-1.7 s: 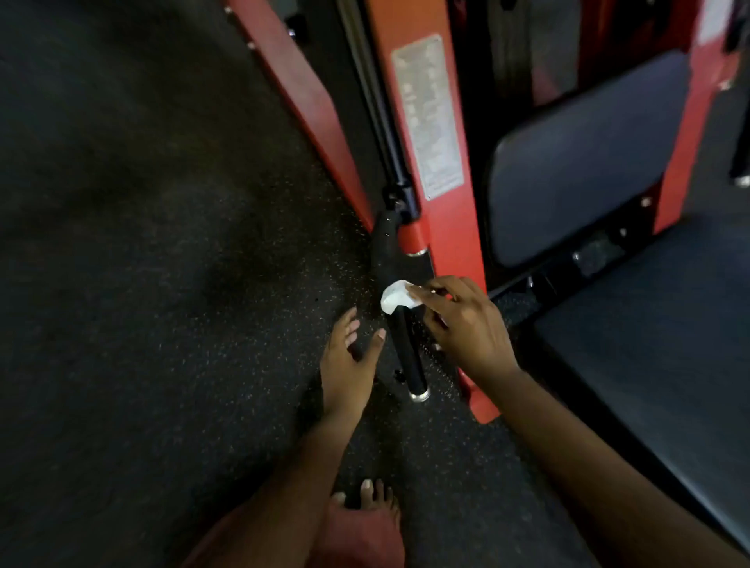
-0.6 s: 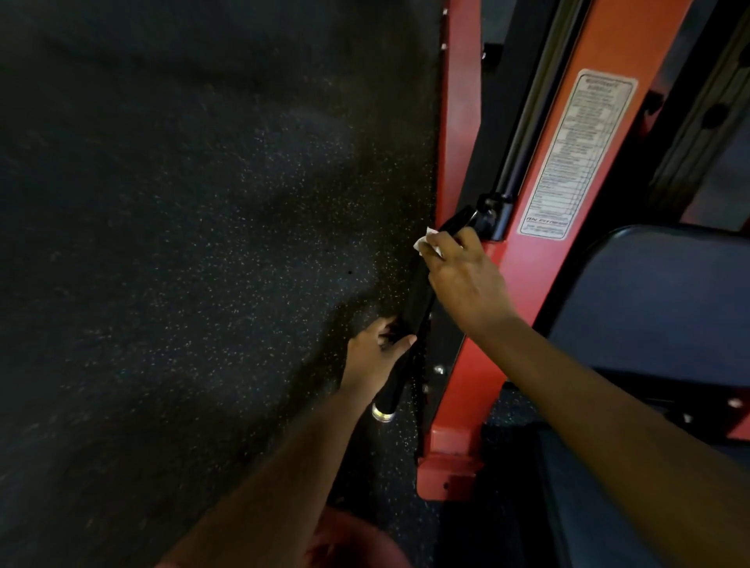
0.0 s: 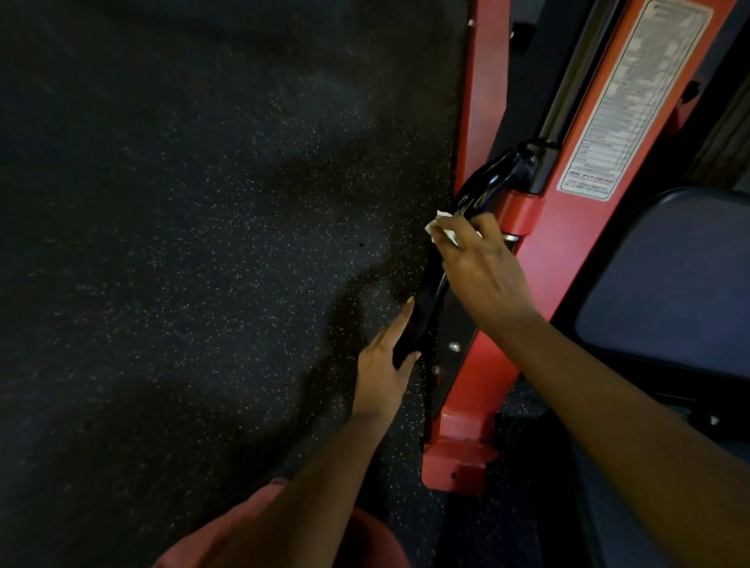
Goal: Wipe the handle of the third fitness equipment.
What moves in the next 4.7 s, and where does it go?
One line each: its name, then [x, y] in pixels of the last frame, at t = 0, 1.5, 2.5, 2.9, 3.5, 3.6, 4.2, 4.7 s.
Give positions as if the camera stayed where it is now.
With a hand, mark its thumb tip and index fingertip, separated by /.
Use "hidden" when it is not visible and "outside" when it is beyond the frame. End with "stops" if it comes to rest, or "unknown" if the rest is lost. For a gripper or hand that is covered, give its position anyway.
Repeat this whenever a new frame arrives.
white wet wipe: [441, 226] [482, 226] [444, 297] [413, 371] [424, 382] [429, 391] hidden hidden
left hand: [417, 357]/[404, 297] [438, 295]/[428, 251] [419, 343]/[409, 278] [411, 358]/[405, 297] [404, 371]/[400, 322] [406, 377]/[399, 332] unknown
right hand: [449, 252]/[439, 231] [481, 238]/[481, 231] [437, 323]/[443, 299] [414, 380]/[416, 360] [436, 400]/[435, 377] [446, 413]/[443, 385] unknown

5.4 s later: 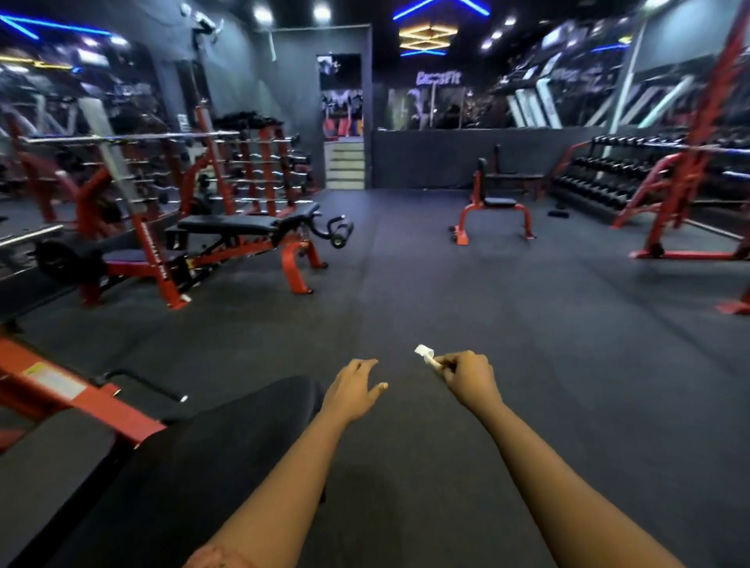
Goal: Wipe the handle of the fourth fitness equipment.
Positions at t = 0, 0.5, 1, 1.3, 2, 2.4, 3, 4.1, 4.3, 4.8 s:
white wet wipe: [428, 356] [420, 264] [350, 233] [301, 230] [198, 239] [153, 274] [116, 353] [129, 370] [147, 376] [146, 374]
left hand: [392, 379]/[379, 354] [392, 282]/[379, 267] [327, 255]/[311, 247] [285, 254]/[268, 248] [189, 256]/[169, 253] [155, 293]/[136, 297] [135, 360]/[122, 370] [137, 372]/[120, 369] [141, 374]/[127, 369] [155, 384]/[141, 378]
right hand: [437, 358]/[434, 364] [429, 268]/[424, 269] [358, 233]/[349, 234] [310, 230]/[302, 233] [204, 236]/[197, 240] [160, 272]/[156, 278] [121, 350]/[114, 353] [138, 370]/[131, 371] [155, 376]/[148, 377] [158, 375]/[150, 374]

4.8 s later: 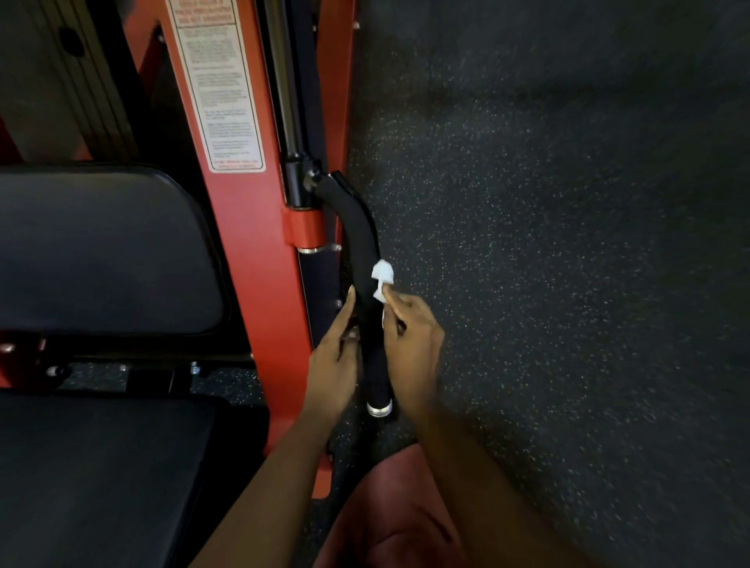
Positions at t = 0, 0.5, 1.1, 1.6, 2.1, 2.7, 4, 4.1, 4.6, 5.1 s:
white wet wipe: [382, 279] [374, 304] [378, 409] [353, 301] [352, 278] [350, 322] [335, 243] [333, 234] [376, 221] [397, 374]
left hand: [352, 331]/[348, 284] [358, 345]/[358, 310] [346, 370]/[349, 349] [369, 353]/[366, 335] [377, 356]/[364, 335] [376, 406]/[339, 367] [341, 347]/[338, 329] [340, 333]/[338, 315] [353, 301]/[353, 279] [368, 318]/[344, 282]
right hand: [390, 316]/[386, 292] [397, 328]/[390, 307] [399, 425]/[380, 396] [375, 330]/[359, 309] [381, 306]/[360, 284] [387, 356]/[364, 331] [343, 276]/[344, 262] [340, 264]/[343, 251] [388, 240]/[383, 216] [390, 364]/[384, 351]

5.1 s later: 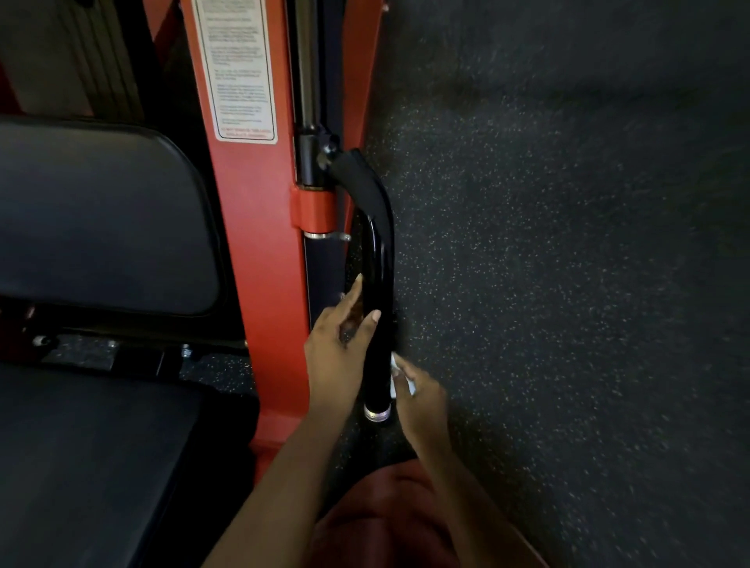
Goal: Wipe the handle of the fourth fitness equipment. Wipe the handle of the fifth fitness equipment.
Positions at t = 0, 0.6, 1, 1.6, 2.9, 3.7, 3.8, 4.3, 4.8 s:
white wet wipe: [400, 377] [397, 414] [398, 399] [407, 426] hidden hidden hidden hidden hidden
left hand: [375, 315]/[353, 273] [388, 363]/[344, 302] [386, 366]/[339, 306] [383, 378]/[361, 328] unknown
right hand: [393, 366]/[388, 351] [395, 405]/[388, 387] [397, 399]/[387, 379] [408, 444]/[398, 427] unknown

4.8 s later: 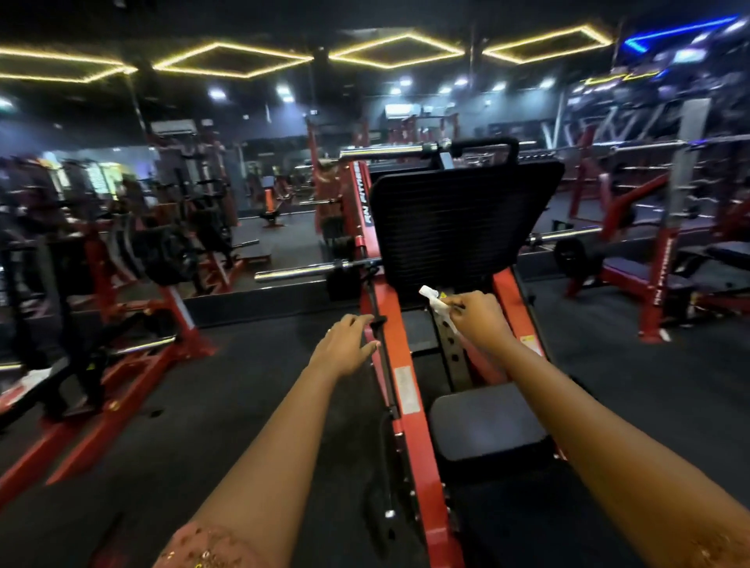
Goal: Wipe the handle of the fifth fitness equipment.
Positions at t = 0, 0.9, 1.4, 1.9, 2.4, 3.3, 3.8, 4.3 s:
white wet wipe: [435, 300] [453, 169] [477, 150] [472, 128] [467, 136] [464, 136] [493, 143] [483, 146]
left hand: [377, 342]/[371, 315] [424, 170]/[423, 157] [453, 144]/[449, 140] stops
right hand: [444, 307]/[438, 304] [453, 167]/[455, 166] [477, 147]/[480, 147] [473, 133]/[472, 128] [477, 147]/[473, 135] [467, 145]/[468, 136] [488, 152]/[494, 146] [477, 152]/[485, 145]

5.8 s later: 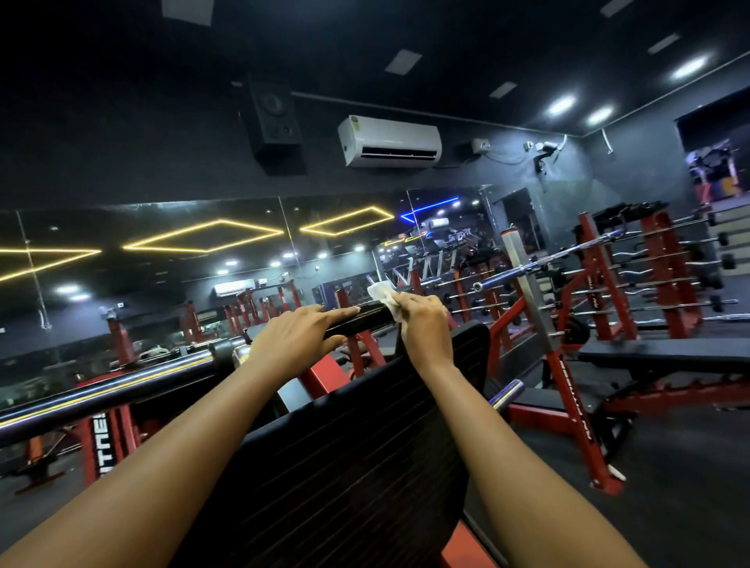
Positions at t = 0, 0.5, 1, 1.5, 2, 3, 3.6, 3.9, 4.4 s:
white wet wipe: [386, 296] [397, 296] [403, 297] [415, 310] [392, 290] [375, 325] [349, 300] [351, 288] [338, 310]
left hand: [351, 327]/[361, 288] [351, 327]/[361, 287] [351, 327]/[360, 286] [350, 327]/[359, 286] [350, 328]/[358, 288] [316, 334]/[318, 305] [297, 347]/[299, 319] [296, 347]/[296, 318] [272, 365]/[264, 331]
right hand: [402, 302]/[397, 286] [418, 307]/[411, 292] [422, 316]/[419, 300] [422, 332]/[419, 323] [406, 307]/[409, 293] [372, 343]/[380, 333] [366, 319]/[367, 295] [368, 304]/[359, 303] [369, 310]/[354, 307]

